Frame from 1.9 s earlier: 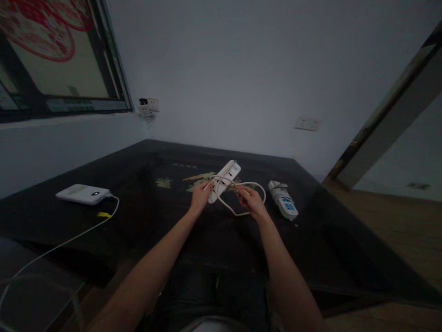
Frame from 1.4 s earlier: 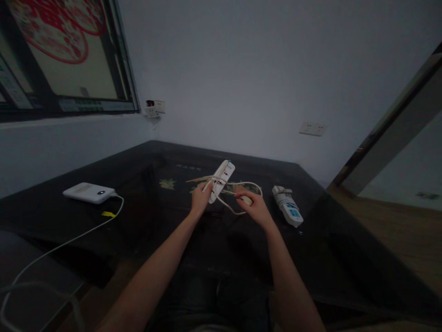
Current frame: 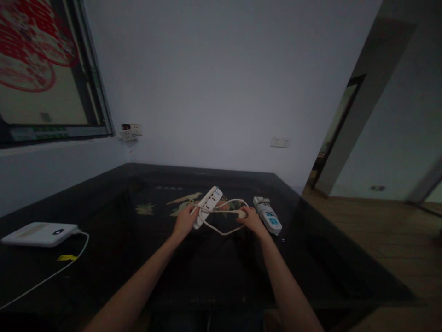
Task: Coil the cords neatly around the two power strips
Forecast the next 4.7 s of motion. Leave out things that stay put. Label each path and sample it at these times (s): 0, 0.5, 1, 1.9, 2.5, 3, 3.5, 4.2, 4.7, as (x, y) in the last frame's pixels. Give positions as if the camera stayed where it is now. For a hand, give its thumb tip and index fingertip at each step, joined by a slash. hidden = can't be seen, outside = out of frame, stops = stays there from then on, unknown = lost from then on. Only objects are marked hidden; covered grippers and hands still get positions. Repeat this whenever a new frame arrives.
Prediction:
cream power strip with cord: (208, 206) (202, 210) (201, 210) (204, 211) (206, 212) (218, 223) (225, 226) (212, 207) (219, 214)
left hand: (197, 208)/(199, 211) (195, 212)/(194, 216) (195, 213)/(193, 212) (194, 212)/(196, 217) (198, 213)/(199, 215) (205, 220)/(205, 223) (211, 222)/(211, 228) (203, 211)/(202, 217) (208, 216)/(206, 222)
right hand: (238, 216)/(239, 211) (233, 231)/(234, 221) (208, 250)/(213, 242) (241, 210)/(237, 208) (233, 212)/(229, 205) (247, 202)/(239, 201) (231, 207)/(225, 206) (228, 209)/(227, 202) (225, 212)/(228, 200)

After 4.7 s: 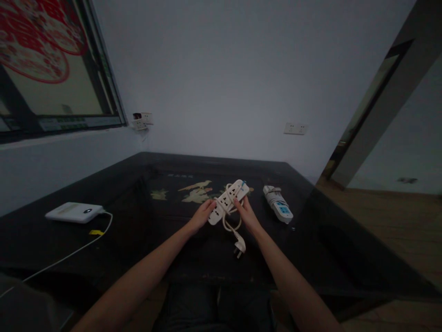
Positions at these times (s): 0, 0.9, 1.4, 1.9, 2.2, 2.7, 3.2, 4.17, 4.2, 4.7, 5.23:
cream power strip with cord: (229, 201) (179, 184) (170, 189) stops
white power strip with blue sockets: (278, 204) (278, 204) (278, 204) (278, 204) (278, 204) (276, 201) (262, 194) (221, 199) (221, 199) (222, 202) (236, 192)
left hand: (218, 202)/(216, 208) (169, 186)/(171, 194) (163, 191)/(161, 190) (160, 190)/(155, 188) (158, 188)/(155, 184) (223, 210)/(227, 208) (226, 215)/(230, 215) (218, 202)/(217, 195) (217, 201)/(217, 195) (213, 198)/(214, 194) (213, 195)/(217, 191)
right hand: (235, 199)/(237, 188) (220, 217)/(216, 211) (220, 218)/(216, 216) (220, 218)/(217, 217) (246, 197)/(243, 194) (271, 205)/(285, 194) (261, 202)/(270, 189) (234, 216)/(228, 194) (234, 216)/(228, 194) (233, 218)/(228, 195) (237, 206)/(244, 188)

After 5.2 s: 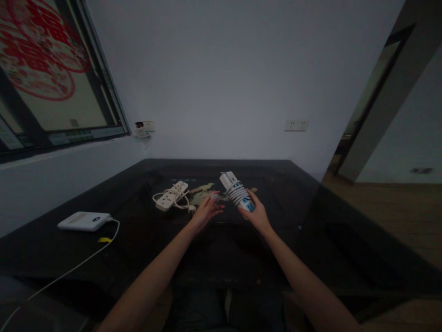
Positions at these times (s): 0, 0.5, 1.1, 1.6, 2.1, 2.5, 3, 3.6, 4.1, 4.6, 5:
white power strip with blue sockets: (238, 194) (227, 209) (244, 198) (248, 190) (230, 222) (235, 221) (251, 195) (236, 217) (247, 204) (256, 187) (234, 218)
left hand: (215, 197)/(219, 193) (221, 207)/(222, 206) (210, 196)/(211, 199) (229, 218)/(227, 219) (226, 220)/(231, 208) (222, 207)/(222, 207) (223, 211)/(222, 207) (233, 224)/(234, 220) (211, 196)/(213, 197) (231, 219)/(239, 220) (228, 219)/(232, 210)
right hand: (240, 207)/(246, 189) (239, 224)/(233, 201) (251, 208)/(250, 193) (255, 206)/(252, 188) (248, 233)/(232, 211) (252, 230)/(237, 211) (259, 204)/(256, 189) (255, 227)/(239, 207) (258, 212)/(252, 197) (267, 202)/(262, 185) (251, 227)/(238, 207)

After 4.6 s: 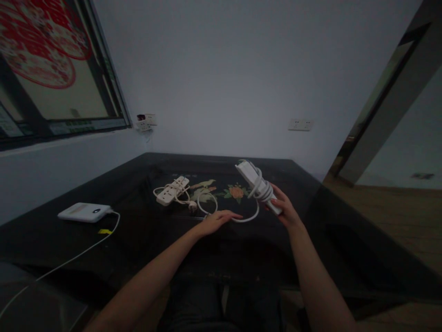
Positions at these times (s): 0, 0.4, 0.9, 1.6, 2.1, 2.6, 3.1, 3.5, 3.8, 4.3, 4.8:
white power strip with blue sockets: (260, 185) (236, 215) (241, 214) (262, 189) (244, 200) (236, 224) (238, 222) (255, 204) (259, 186) (237, 204) (233, 211)
left hand: (233, 216)/(240, 218) (230, 216)/(234, 207) (229, 215)/(229, 204) (222, 199)/(226, 206) (231, 217)/(236, 202) (231, 211)/(232, 211) (231, 219)/(232, 213) (221, 198)/(219, 198) (233, 211)/(232, 216) (235, 218)/(238, 215) (222, 200)/(224, 197)
right hand: (270, 200)/(265, 184) (253, 225)/(240, 204) (257, 223)/(244, 203) (270, 199)/(268, 184) (261, 213)/(250, 194) (254, 231)/(239, 212) (256, 230)/(241, 210) (264, 211)/(259, 197) (267, 197)/(266, 182) (257, 217)/(244, 196) (252, 221)/(239, 200)

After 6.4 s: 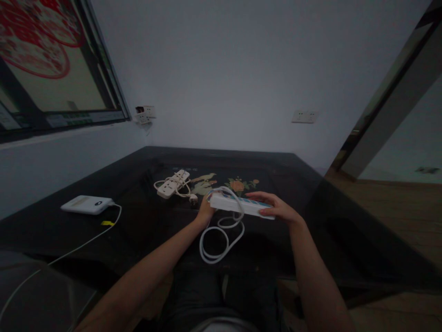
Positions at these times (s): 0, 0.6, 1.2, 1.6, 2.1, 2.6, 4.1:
white power strip with blue sockets: (241, 206) (261, 190) (264, 175) (235, 186) (219, 188) (215, 185) (233, 207)
right hand: (259, 213)/(247, 196) (272, 197)/(268, 187) (276, 189)/(267, 178) (238, 201)/(240, 187) (247, 193)/(244, 194) (242, 220)/(244, 217) (258, 190)/(254, 185)

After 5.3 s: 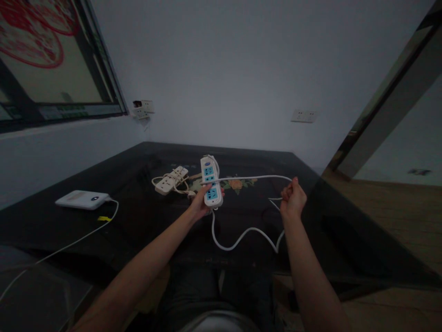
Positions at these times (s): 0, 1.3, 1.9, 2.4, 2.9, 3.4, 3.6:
white power strip with blue sockets: (211, 182) (235, 203) (232, 200) (214, 180) (205, 177) (209, 178) (213, 181)
left hand: (211, 185)/(218, 183) (227, 208)/(232, 214) (231, 203)/(232, 205) (209, 181)/(219, 185) (200, 177)/(211, 177) (203, 179)/(215, 179) (207, 181)/(219, 183)
right hand: (296, 177)/(291, 189) (270, 178)/(269, 187) (254, 189)/(251, 186) (236, 201)/(231, 187) (219, 227)/(207, 226) (231, 202)/(230, 203) (240, 192)/(240, 197)

